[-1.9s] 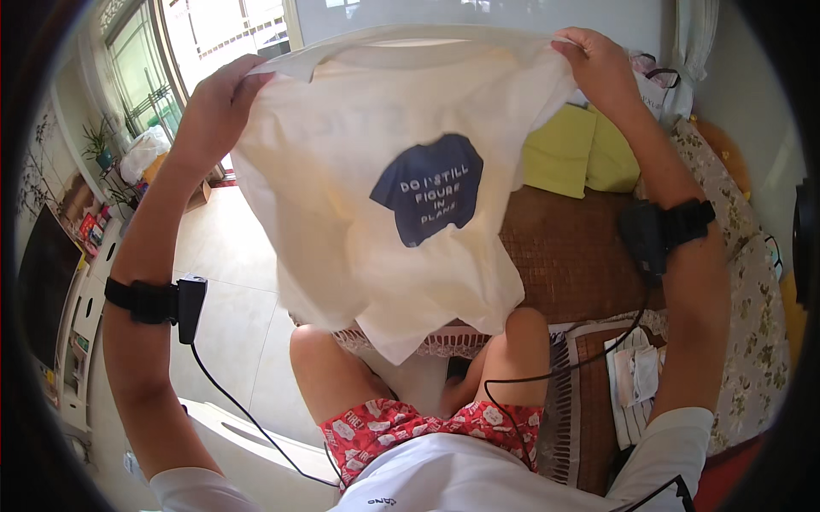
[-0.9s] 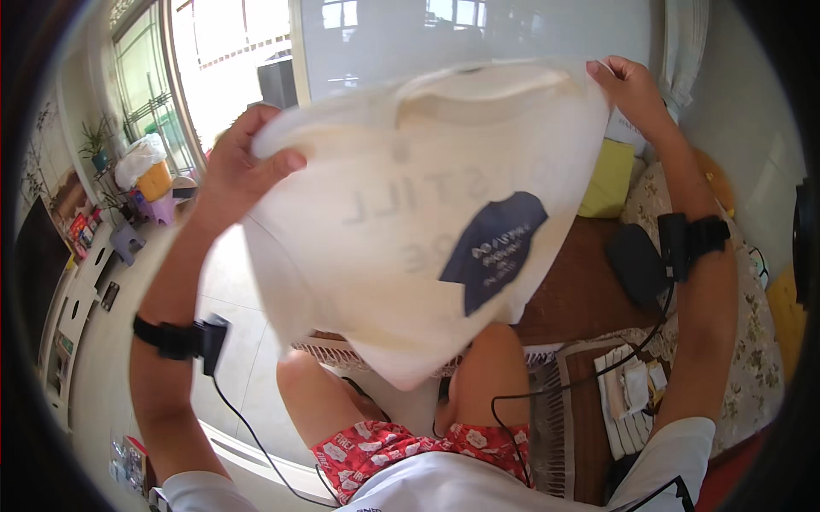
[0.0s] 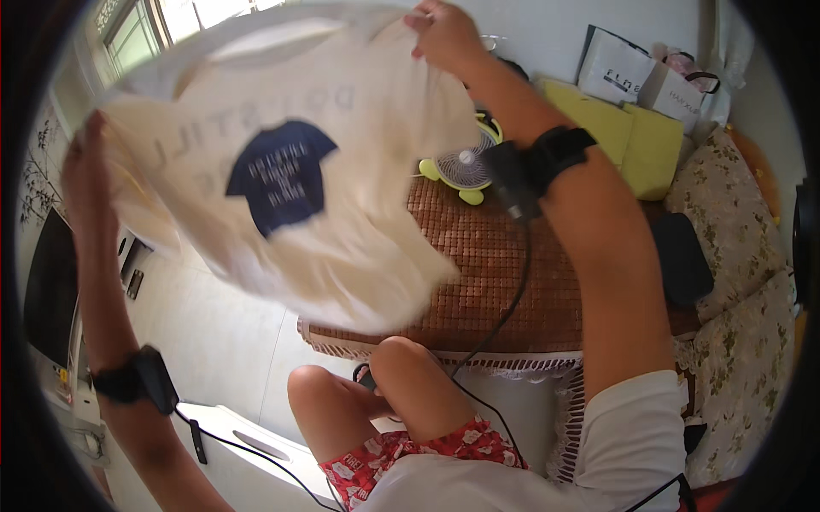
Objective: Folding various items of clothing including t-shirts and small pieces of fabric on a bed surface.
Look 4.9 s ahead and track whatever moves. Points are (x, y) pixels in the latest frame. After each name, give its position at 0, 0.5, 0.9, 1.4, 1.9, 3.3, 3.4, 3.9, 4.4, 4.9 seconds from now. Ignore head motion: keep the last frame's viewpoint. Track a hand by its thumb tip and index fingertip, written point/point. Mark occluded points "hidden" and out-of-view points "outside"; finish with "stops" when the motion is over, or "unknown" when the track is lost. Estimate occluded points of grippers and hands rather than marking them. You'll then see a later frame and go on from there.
white printed t-shirt: (301, 173) (412, 229) (436, 255) (425, 252) (417, 256) (404, 258) (398, 255) (413, 257) (418, 256) (423, 260)
left hand: (107, 123)/(117, 128) (493, 289)/(486, 281) (514, 341)/(515, 329) (325, 289)/(314, 279) (310, 274)/(308, 276) (281, 282)/(285, 290) (276, 278)/(280, 283) (292, 286)/(295, 283) (299, 293)/(298, 289) (289, 288)/(292, 283)
right hand: (411, 30)/(414, 28) (534, 184)/(533, 180) (519, 324)/(507, 325) (523, 321)/(515, 314) (522, 327)/(511, 324) (538, 317)/(523, 308) (536, 305)/(528, 295) (520, 281)/(507, 282) (530, 305)/(521, 303) (581, 320)/(567, 310)

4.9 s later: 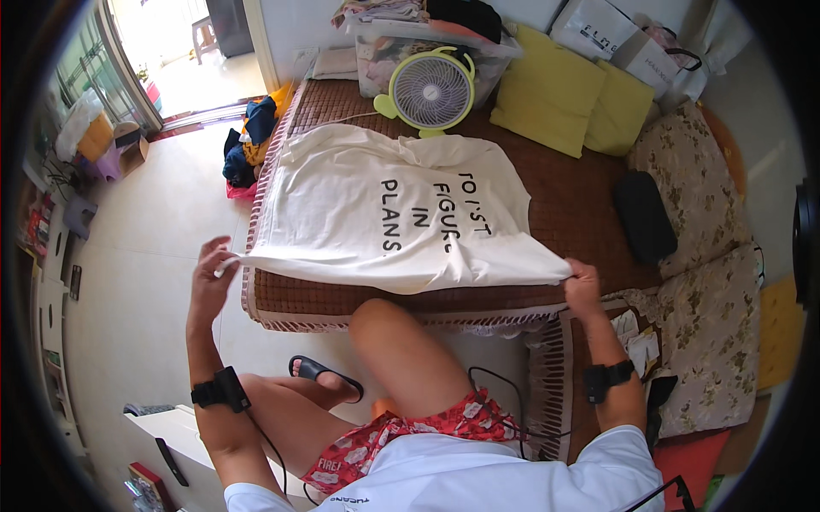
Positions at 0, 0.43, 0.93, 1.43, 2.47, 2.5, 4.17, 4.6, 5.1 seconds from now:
white printed t-shirt: (397, 215) (434, 183) (418, 290) (437, 233) (442, 266) (450, 270) (558, 242) (545, 224) (531, 234)
left hand: (234, 262)/(237, 255) (150, 148)/(165, 151) (161, 178)/(167, 186) (169, 170)/(164, 177) (157, 174)/(159, 185) (157, 185)/(162, 191) (398, 247)/(412, 236) (424, 187)/(418, 186) (403, 175)/(405, 170)
right hand: (568, 279)/(554, 268) (648, 180)/(636, 170) (647, 194)/(632, 197) (638, 143)/(621, 140) (641, 208)/(631, 206) (644, 220)/(635, 219) (606, 347)/(605, 338) (601, 297)/(598, 296) (580, 333)/(583, 318)

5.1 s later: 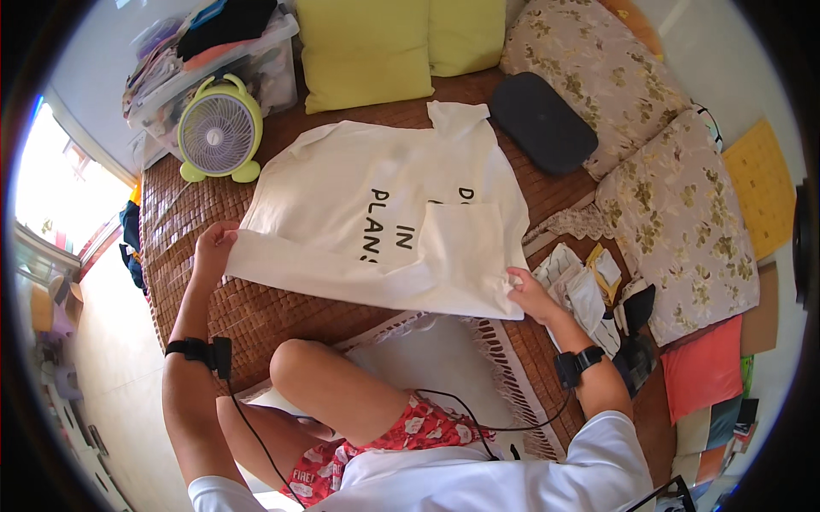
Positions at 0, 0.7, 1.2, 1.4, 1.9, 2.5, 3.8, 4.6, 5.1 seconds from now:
white printed t-shirt: (388, 218) (386, 228) (386, 227) (378, 230) (370, 225) (246, 361) (247, 262) (244, 267) (240, 269)
left hand: (231, 231)/(233, 224) (238, 258)/(229, 242) (236, 261)/(226, 250) (230, 261)/(223, 253) (240, 260)/(240, 256) (70, 337)/(59, 310) (194, 372)/(190, 364) (214, 378)/(199, 373) (200, 365)/(199, 371)
right hand: (506, 290)/(506, 270) (510, 310)/(518, 291) (501, 305)/(510, 296) (491, 302)/(501, 303) (481, 296)/(476, 289) (627, 180)/(597, 134) (411, 274)/(401, 268) (414, 281)/(411, 275) (327, 321)/(316, 308)

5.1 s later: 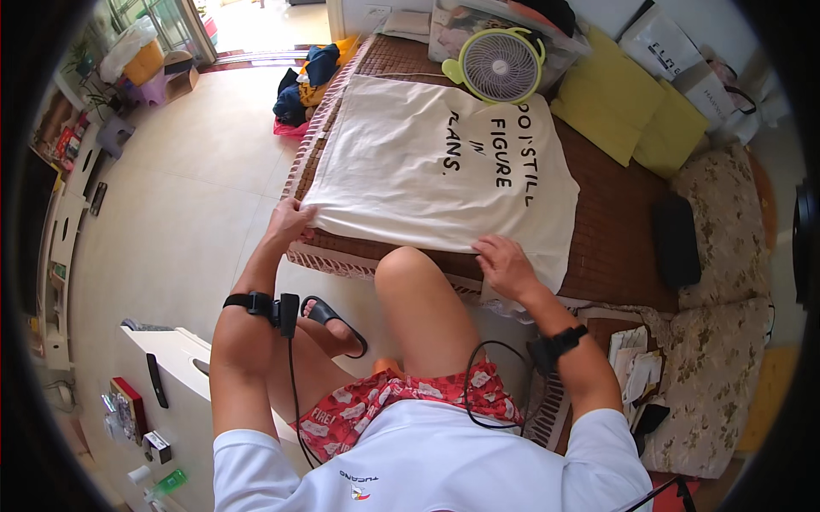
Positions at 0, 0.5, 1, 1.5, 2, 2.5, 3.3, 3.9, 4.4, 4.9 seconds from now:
white printed t-shirt: (448, 166) (451, 165) (457, 174) (455, 174) (460, 177) (463, 173) (451, 191) (448, 191) (449, 191) (436, 188)
left hand: (317, 208)/(306, 213) (311, 213)/(301, 214) (318, 222)/(309, 213) (304, 220)/(300, 216) (313, 236)/(316, 226) (304, 210)/(307, 205) (310, 198)/(304, 204) (306, 208)/(296, 202) (310, 203)/(301, 199) (303, 194)/(302, 201)
right hand: (483, 259)/(482, 243) (494, 269)/(502, 243) (560, 282)/(556, 283) (552, 310)/(557, 298) (578, 316)/(566, 294) (600, 264)/(590, 260) (557, 250)/(557, 248) (561, 222)/(553, 220) (508, 210)/(509, 199) (507, 185)/(509, 185)

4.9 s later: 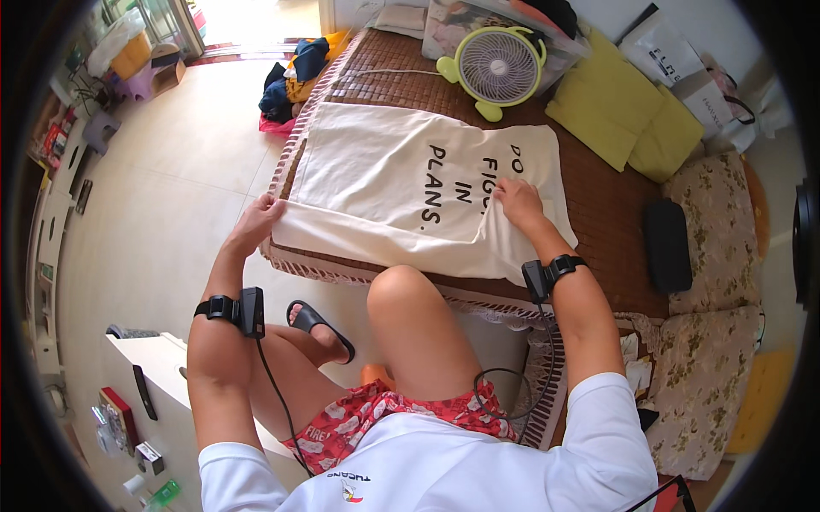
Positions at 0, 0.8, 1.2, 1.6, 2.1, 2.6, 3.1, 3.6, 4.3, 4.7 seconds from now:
white printed t-shirt: (423, 195) (417, 189) (423, 195) (431, 199) (440, 199) (440, 199) (425, 201) (428, 199) (437, 192) (443, 187)
left hand: (282, 201)/(282, 208) (287, 216)/(286, 222) (287, 215)/(285, 217) (286, 235)/(281, 231) (280, 246)/(275, 240) (285, 234)/(273, 235) (276, 187)/(268, 195) (317, 122)/(301, 124) (311, 104)/(318, 113) (312, 89)/(319, 99)
right hand: (497, 191)/(498, 191) (456, 248)/(461, 244) (463, 236)/(462, 223) (554, 248)/(560, 253) (548, 272)/(553, 277) (544, 238)/(554, 237) (550, 174)/(562, 179) (542, 145)/(543, 157) (544, 138)/(534, 140) (562, 138)/(551, 134)

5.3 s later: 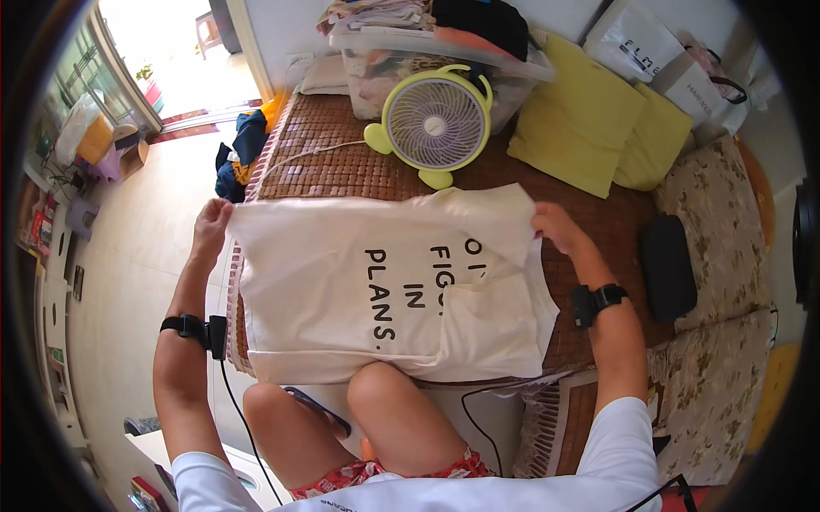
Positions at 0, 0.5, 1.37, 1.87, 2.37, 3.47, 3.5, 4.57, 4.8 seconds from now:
left hand: (229, 202)/(231, 207) (233, 194)/(235, 194) (256, 263)/(252, 255) (226, 225)/(228, 223) (278, 230)/(290, 239) (413, 218)/(421, 220) (416, 218)/(423, 222) (422, 234)/(423, 240) (428, 243)/(428, 241)
right hand: (525, 215)/(518, 214) (525, 183)/(512, 166) (535, 261)/(534, 257) (520, 259)/(509, 259) (500, 216)/(485, 223) (521, 221)/(504, 221) (519, 226)/(502, 227) (509, 210)/(503, 221) (515, 185)/(515, 190)

